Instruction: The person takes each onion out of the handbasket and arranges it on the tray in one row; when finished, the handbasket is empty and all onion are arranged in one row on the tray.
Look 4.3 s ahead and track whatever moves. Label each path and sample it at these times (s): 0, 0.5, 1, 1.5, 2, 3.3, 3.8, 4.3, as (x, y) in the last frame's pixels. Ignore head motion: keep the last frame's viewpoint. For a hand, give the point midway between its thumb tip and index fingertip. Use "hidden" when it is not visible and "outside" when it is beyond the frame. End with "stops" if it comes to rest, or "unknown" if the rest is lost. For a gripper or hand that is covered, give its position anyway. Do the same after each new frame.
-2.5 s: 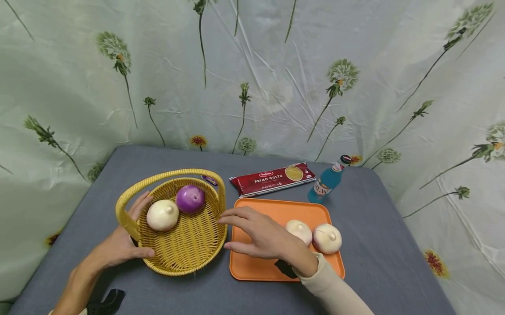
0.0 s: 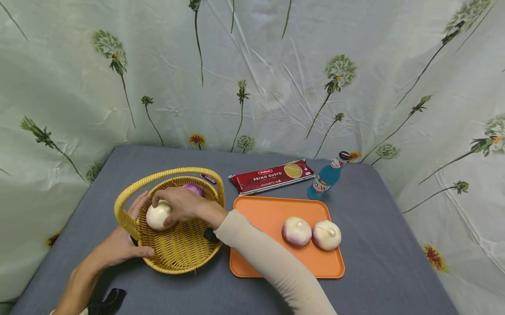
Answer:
white and purple onion: (160, 215) (160, 215) (158, 214) (158, 212) (160, 216) (186, 228) (196, 228) (216, 223)
right hand: (154, 218) (153, 217) (152, 215) (155, 212) (156, 217) (180, 231) (191, 229) (211, 226)

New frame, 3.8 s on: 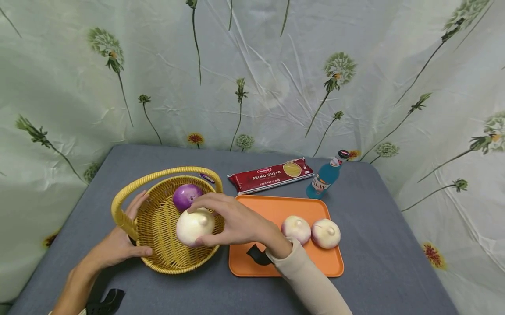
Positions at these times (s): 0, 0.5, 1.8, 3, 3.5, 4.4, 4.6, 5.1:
white and purple onion: (195, 227) (215, 223) (257, 219) (268, 227) stops
right hand: (190, 229) (210, 226) (253, 222) (262, 229) (262, 232) (263, 231) stops

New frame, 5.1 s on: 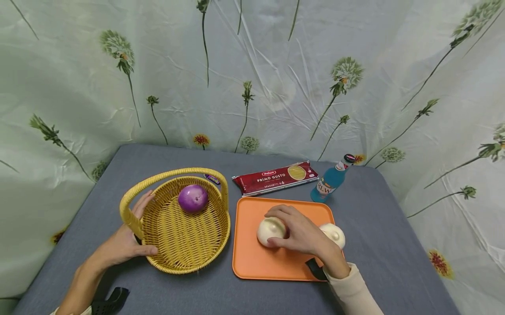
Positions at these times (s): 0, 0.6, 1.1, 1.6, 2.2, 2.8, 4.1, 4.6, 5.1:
white and purple onion: (193, 199) (193, 199) (193, 199) (193, 199) (193, 199) (193, 199) (189, 205) (189, 207) (187, 213)
right hand: (264, 230) (252, 226) (234, 228) (208, 231) (184, 223) (174, 209) (174, 206) (179, 213) (174, 217)

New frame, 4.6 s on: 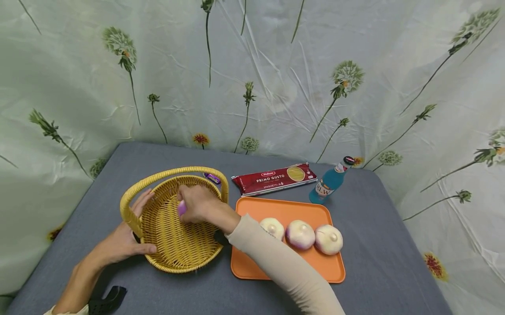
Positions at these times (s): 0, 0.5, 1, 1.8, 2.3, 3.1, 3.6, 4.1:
white and purple onion: (189, 206) (187, 212) (185, 217) (198, 224) (218, 230) (246, 222) stops
right hand: (178, 212) (174, 216) (171, 220) (189, 225) (206, 235) (236, 227) stops

